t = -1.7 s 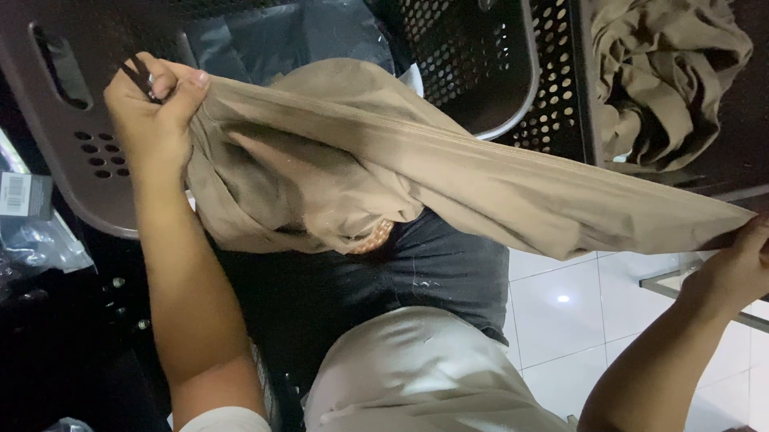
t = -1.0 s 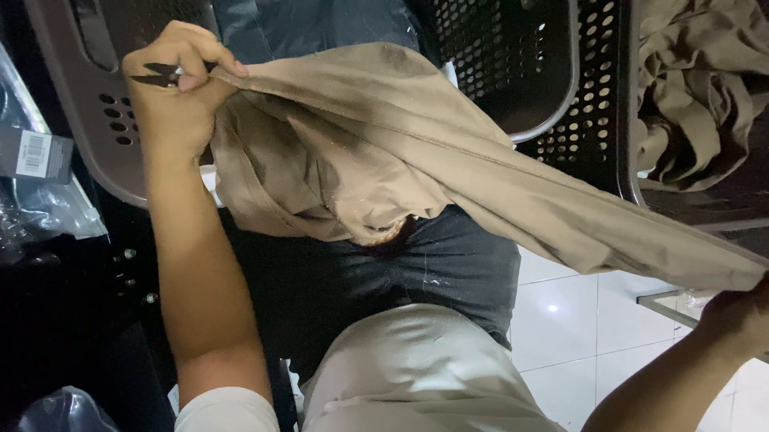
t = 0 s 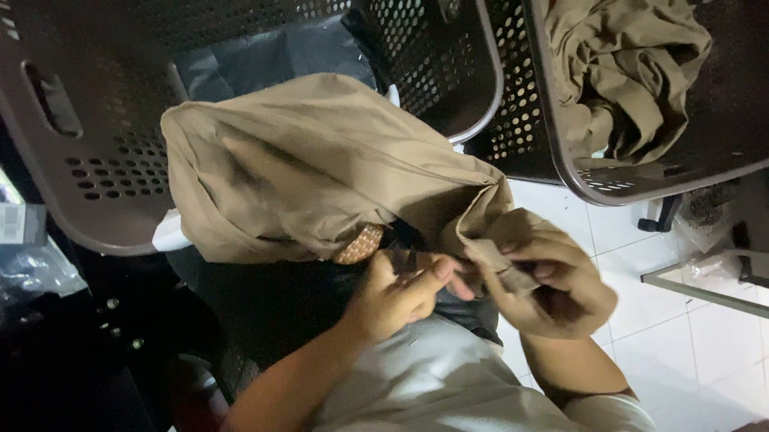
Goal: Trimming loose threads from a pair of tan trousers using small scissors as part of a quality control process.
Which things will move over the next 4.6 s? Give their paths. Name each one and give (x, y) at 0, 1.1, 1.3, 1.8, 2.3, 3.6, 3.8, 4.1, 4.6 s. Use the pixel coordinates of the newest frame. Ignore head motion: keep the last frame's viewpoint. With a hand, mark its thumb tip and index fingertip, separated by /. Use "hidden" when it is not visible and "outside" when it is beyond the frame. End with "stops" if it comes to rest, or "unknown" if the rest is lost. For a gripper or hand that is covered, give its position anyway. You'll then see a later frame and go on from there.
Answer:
tan trousers: (336, 168) (322, 173) (326, 174) (318, 179) stops
small black thread scissors: (406, 262) (338, 236) (347, 236) (347, 237) (324, 268) (521, 235) (475, 223) (468, 200) (408, 216)
left hand: (444, 260)/(443, 294) (361, 247)/(378, 250) (369, 246)/(383, 250) (372, 245)/(384, 253) (357, 252)/(373, 260) (364, 246)/(375, 231) (384, 252)/(393, 233) (396, 254)/(408, 246) (402, 285)/(406, 275)
right hand: (476, 265)/(537, 280) (561, 281)/(550, 251) (573, 261)/(560, 224) (466, 331)/(469, 284) (363, 311)/(357, 295) (479, 267)/(497, 246) (403, 235)/(449, 232) (395, 206)/(450, 213) (385, 227)/(391, 221)

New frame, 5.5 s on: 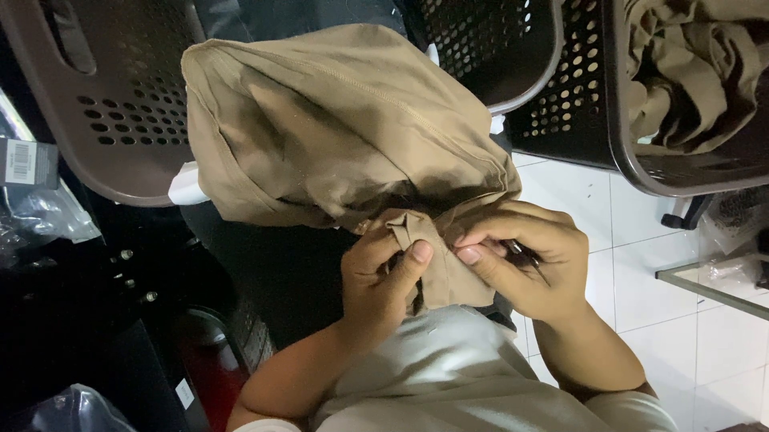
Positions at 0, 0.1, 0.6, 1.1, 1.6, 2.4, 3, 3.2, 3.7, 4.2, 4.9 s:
small black thread scissors: (521, 254) (524, 254) (511, 241) (507, 233) (504, 210) (507, 236) (478, 235) (493, 237) (507, 240) (504, 237) (469, 241)
left hand: (427, 243)/(432, 239) (425, 241)/(431, 238) (422, 239)/(421, 239) (430, 253)/(448, 240) (435, 235)/(436, 234) (435, 233)/(443, 242) (432, 231)/(451, 232) (416, 234)/(451, 222) (410, 237)/(446, 230) (448, 249)/(445, 241) (424, 228)/(426, 233)
right hand: (457, 249)/(461, 243) (461, 249)/(463, 245) (467, 232)/(466, 231) (467, 219)/(466, 219) (514, 233)/(471, 195) (481, 241)/(470, 224) (433, 240)/(440, 232) (441, 237)/(448, 231) (454, 233)/(461, 230) (450, 230)/(458, 223) (449, 242)/(445, 220)

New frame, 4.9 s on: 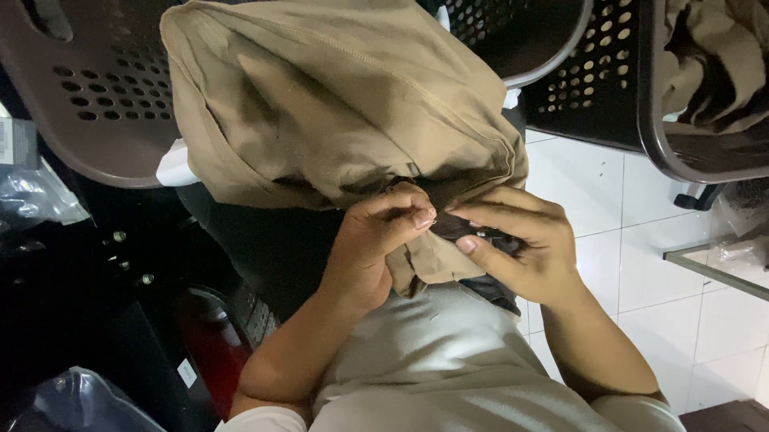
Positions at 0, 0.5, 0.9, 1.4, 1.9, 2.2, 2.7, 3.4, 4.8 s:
tan trousers: (342, 114) (342, 114) (342, 115) (344, 117) (350, 109) (348, 120) (347, 124) (352, 117) (365, 156)
small black thread scissors: (477, 233) (468, 234) (462, 228) (516, 216) (539, 260) (549, 239) (584, 183) (561, 205) (469, 364)
left hand: (428, 217)/(430, 222) (429, 220)/(431, 224) (426, 217)/(431, 217) (428, 218)/(445, 210) (428, 230)/(393, 136) (404, 210)/(399, 138) (394, 203)/(404, 186) (429, 225)/(420, 178) (409, 304)/(412, 295)
right hand: (455, 234)/(451, 210) (448, 230)/(439, 218) (455, 229)/(448, 218) (461, 209)/(467, 203) (468, 265)/(532, 245) (489, 203)/(529, 237) (501, 183)/(550, 199) (483, 214)/(532, 213) (448, 323)/(473, 335)

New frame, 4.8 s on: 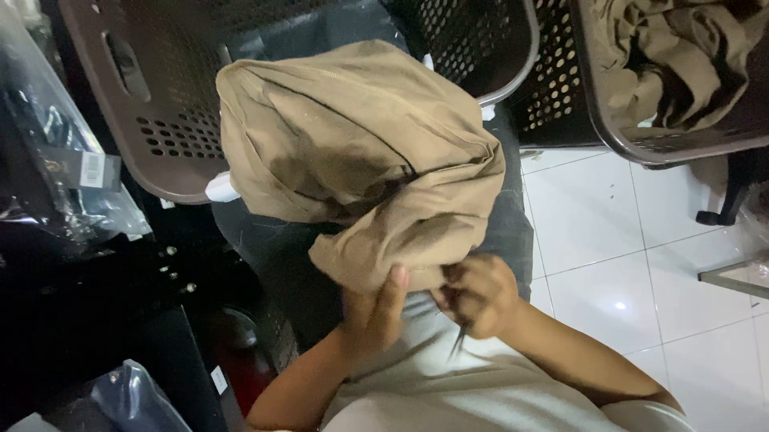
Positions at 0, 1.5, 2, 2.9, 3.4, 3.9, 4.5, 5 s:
tan trousers: (361, 156) (341, 99) (350, 85) (339, 80) (342, 66) (349, 78) (367, 77) (346, 89)
small black thread scissors: (460, 326) (511, 149) (559, 117) (543, 78) (544, 165) (578, 112) (509, 186) (548, 92)
left hand: (404, 278)/(405, 266) (342, 139)/(373, 127) (373, 172)/(385, 121) (387, 127)/(406, 151) (408, 146)/(420, 138) (381, 138)/(392, 111) (405, 141)/(409, 112) (397, 157)/(404, 175)
right hand: (439, 293)/(461, 301) (435, 131)/(485, 163) (478, 86)/(528, 136) (476, 38)/(527, 86) (418, 134)/(506, 164) (498, 77)/(533, 128) (430, 144)/(489, 161) (495, 63)/(529, 101)

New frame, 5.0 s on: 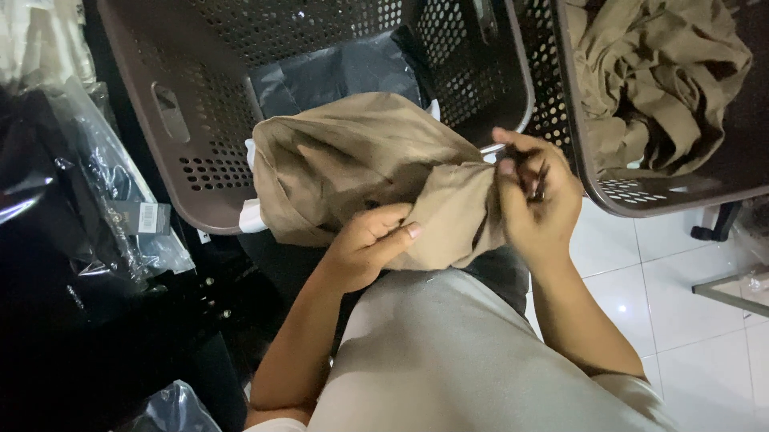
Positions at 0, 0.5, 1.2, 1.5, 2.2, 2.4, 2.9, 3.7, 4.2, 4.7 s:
tan trousers: (375, 174) (375, 175) (382, 178) (382, 177) (382, 172) (395, 173) (430, 145) (344, 199) (309, 221) (308, 204)
small black thread scissors: (537, 186) (557, 196) (610, 144) (598, 138) (519, 265) (609, 262) (509, 303) (370, 361) (447, 217) (422, 200)
left hand: (416, 227)/(421, 239) (422, 249)/(416, 256) (401, 252)/(411, 260) (408, 255)/(435, 239) (400, 195)/(409, 187) (371, 149)/(374, 120) (264, 117)/(263, 118) (330, 294)/(333, 283) (203, 311)/(206, 304) (235, 309)/(227, 292)
right hand: (496, 160)/(522, 190) (480, 174)/(532, 206) (538, 126)/(582, 153) (526, 120)/(568, 148) (503, 274)/(519, 269) (589, 270)/(584, 266) (717, 164)/(750, 140) (384, 359)/(350, 362) (422, 195)/(443, 217) (382, 186)/(409, 195)

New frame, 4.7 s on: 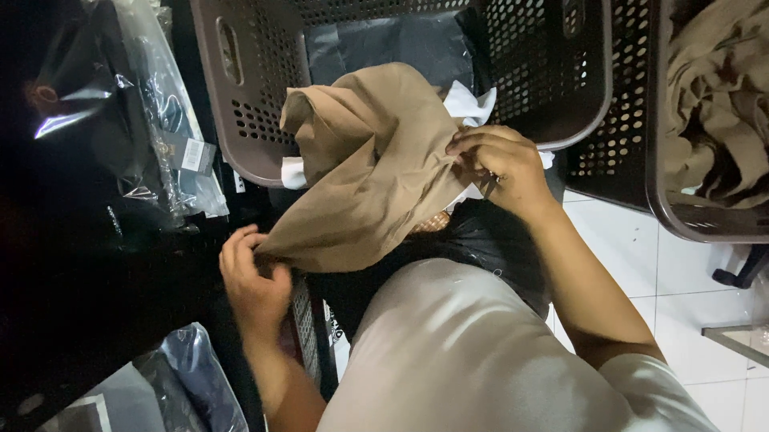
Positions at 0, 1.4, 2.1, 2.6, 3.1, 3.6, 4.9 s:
tan trousers: (367, 168) (458, 147) (461, 150) (463, 151) (462, 152) (444, 167) (468, 157)
small black thread scissors: (490, 182) outside (740, 111) (573, 215) (568, 202) (620, 208) (668, 190)
left hand: (271, 263)/(267, 244) (390, 242)/(381, 228) (366, 220)/(334, 217) (362, 217)/(358, 213) (387, 219)/(374, 221) (338, 246)/(294, 187) (348, 248)/(331, 222)
right hand: (451, 162)/(476, 176) (719, 64)/outside (667, 97)/(692, 116) (550, 192)/(553, 192) (548, 170)/(545, 172) (591, 187)/(585, 181) (617, 156)/(627, 154)

